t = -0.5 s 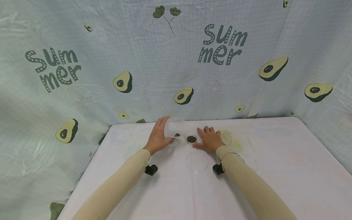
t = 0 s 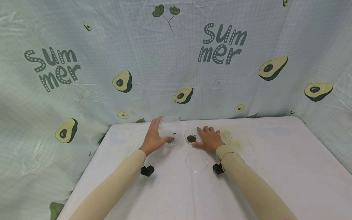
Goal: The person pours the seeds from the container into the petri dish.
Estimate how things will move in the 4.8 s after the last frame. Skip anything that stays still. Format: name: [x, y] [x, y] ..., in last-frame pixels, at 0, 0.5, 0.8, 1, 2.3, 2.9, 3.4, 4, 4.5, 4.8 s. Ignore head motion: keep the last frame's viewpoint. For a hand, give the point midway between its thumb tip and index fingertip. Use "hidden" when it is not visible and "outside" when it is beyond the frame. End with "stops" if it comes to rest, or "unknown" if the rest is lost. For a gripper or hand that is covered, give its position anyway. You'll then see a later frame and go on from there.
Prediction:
clear plastic seed container: [169, 127] [165, 127] [162, 127] [160, 127] [151, 131] [148, 133] [147, 135] [147, 137] stops

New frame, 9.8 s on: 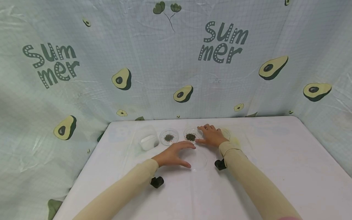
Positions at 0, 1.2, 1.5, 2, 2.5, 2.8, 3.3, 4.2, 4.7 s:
clear petri dish lid: [196, 159] [196, 160] [195, 161] [192, 157] [191, 150] [190, 143] [191, 138] [192, 136] [193, 136]
left hand: [191, 157] [196, 162] [195, 162] [192, 156] [191, 150] [190, 144] [190, 139] [192, 137] [192, 137]
right hand: [194, 134] [194, 134] [194, 134] [194, 134] [196, 134] [196, 136] [195, 136] [207, 133] [214, 134]

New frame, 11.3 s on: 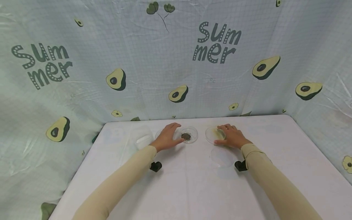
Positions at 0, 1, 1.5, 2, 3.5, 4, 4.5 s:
left hand: [180, 132] [174, 134] [170, 134] [165, 134] [147, 132] [142, 134] [138, 135]

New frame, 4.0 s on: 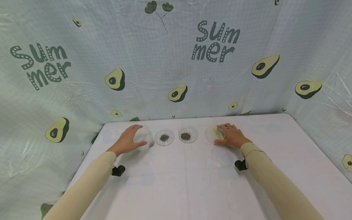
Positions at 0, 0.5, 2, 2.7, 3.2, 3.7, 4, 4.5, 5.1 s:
clear plastic seed container: [142, 137] [142, 137] [141, 133] [144, 130] [148, 128] [154, 127] [159, 126] [165, 125] [171, 124]
left hand: [142, 134] [137, 135] [137, 131] [140, 127] [145, 126] [151, 125] [156, 124] [162, 123] [168, 122]

